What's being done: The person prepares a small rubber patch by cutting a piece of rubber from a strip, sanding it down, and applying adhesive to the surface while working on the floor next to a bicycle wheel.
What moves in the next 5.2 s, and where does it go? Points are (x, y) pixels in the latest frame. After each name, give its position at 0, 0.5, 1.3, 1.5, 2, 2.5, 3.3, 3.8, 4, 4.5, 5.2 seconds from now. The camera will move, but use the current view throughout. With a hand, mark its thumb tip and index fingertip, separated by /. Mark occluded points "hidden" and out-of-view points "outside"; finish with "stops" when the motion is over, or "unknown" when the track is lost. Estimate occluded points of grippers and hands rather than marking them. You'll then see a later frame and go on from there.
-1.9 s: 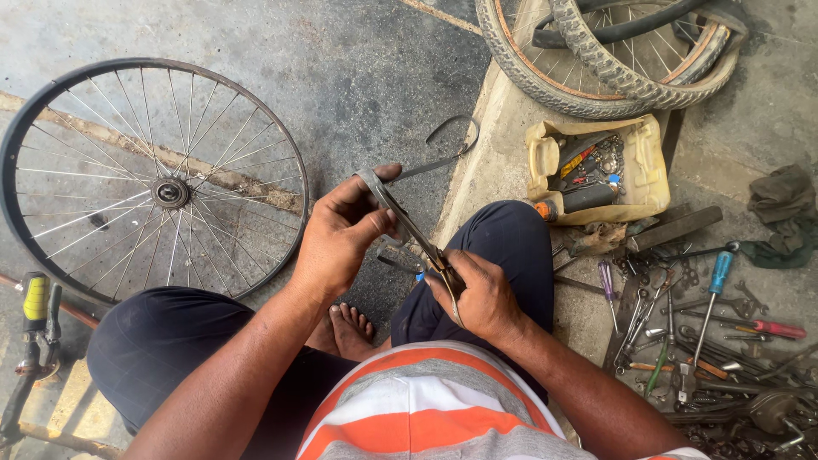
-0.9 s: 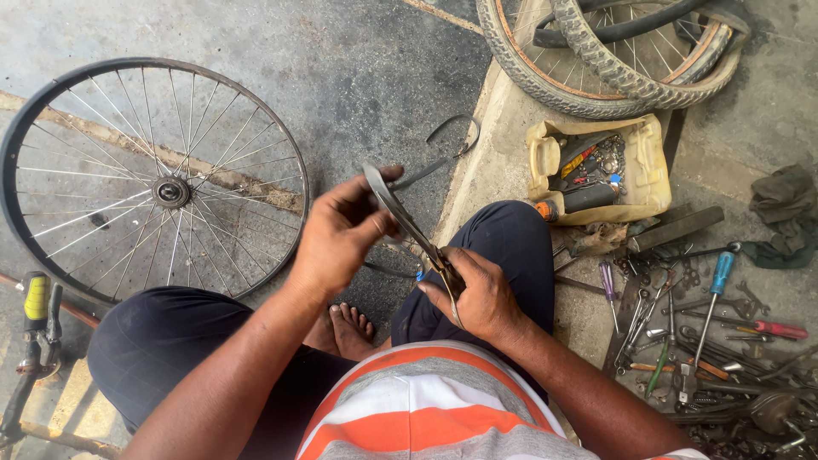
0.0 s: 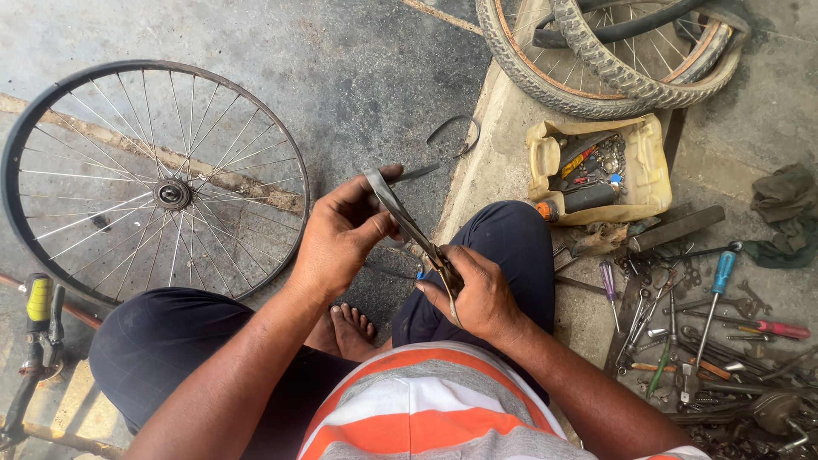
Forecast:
long black rubber strip: (383, 192) (369, 183) (367, 182) (378, 189) (368, 182) (371, 188) stops
left hand: (394, 218)/(398, 172) (380, 206)/(382, 160) (378, 207)/(380, 163) (387, 218)/(392, 168) (380, 208)/(381, 163) (384, 211)/(386, 164) (381, 207)/(384, 165) (387, 219)/(393, 171) (379, 206)/(384, 168) (388, 214)/(390, 166) (391, 216)/(393, 170)

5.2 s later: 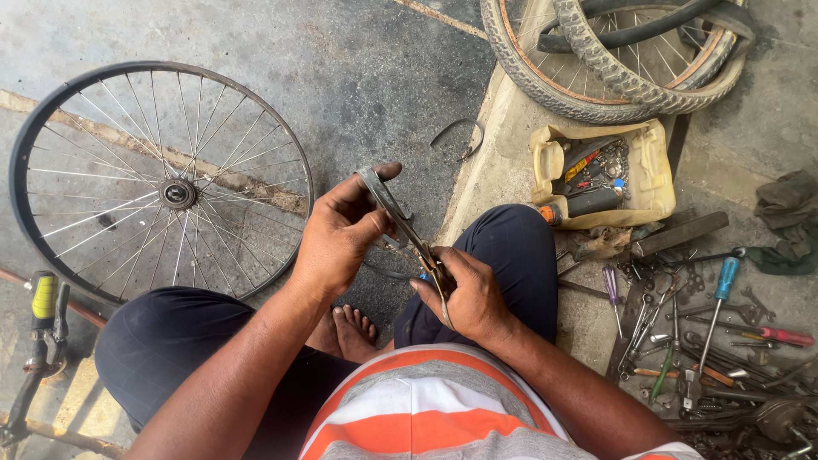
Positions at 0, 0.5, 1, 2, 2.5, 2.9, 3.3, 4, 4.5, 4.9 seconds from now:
left hand: (391, 217)/(394, 171) (382, 209)/(386, 168) (387, 211)/(391, 170) (378, 205)/(383, 170) (388, 211)/(389, 168) (389, 216)/(392, 174) (386, 213)/(390, 179) (382, 212)/(381, 167) (385, 213)/(383, 168) (385, 218)/(388, 172)

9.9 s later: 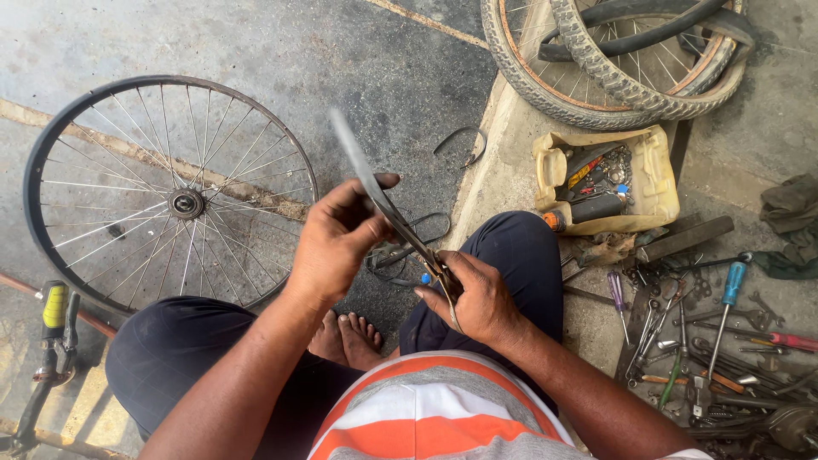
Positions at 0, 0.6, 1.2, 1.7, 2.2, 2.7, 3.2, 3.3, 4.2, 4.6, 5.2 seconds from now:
long black rubber strip: (374, 190) (369, 190) (373, 191) (376, 197) (369, 194) (382, 206) (369, 205) (377, 209) (387, 222) (390, 228) (387, 235)
left hand: (386, 219)/(391, 181) (379, 210)/(383, 177) (389, 220)/(391, 181) (382, 214)/(365, 203) (379, 214)/(363, 201) (388, 220)/(393, 216) (368, 204)/(373, 203) (374, 212)/(380, 212) (382, 215)/(386, 218) (385, 218)/(390, 220) (374, 210)/(376, 211)

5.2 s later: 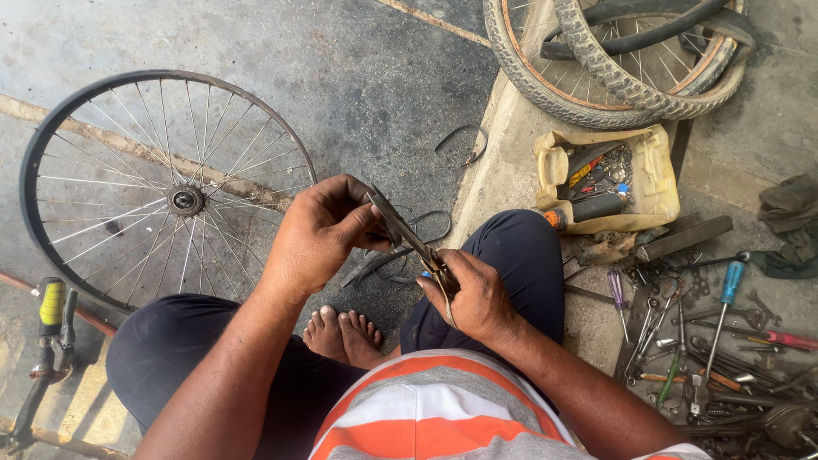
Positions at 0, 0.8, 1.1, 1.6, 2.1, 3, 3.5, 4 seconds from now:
large metal scissors: (428, 258) (426, 255) (453, 223) (580, 326) (556, 377) stops
long black rubber strip: (387, 233) (382, 255) (372, 262) (371, 268) (362, 269) (295, 291) (299, 279) (302, 256)
thin rubber trimming: hidden hidden (401, 223) (401, 223) (401, 223) (355, 236) (338, 206) (314, 163)
left hand: (374, 207)/(376, 209) (387, 215)/(386, 220) (384, 209)/(384, 214) (334, 182)/(328, 183) (256, 195)/(243, 193) (237, 376)/(233, 374) (254, 356)/(245, 341) (261, 335)/(259, 329)
right hand: (421, 283)/(434, 262) (416, 278)/(428, 255) (443, 255)/(460, 242) (583, 358)/(598, 346) (536, 257)/(555, 240) (390, 272)/(390, 264) unknown

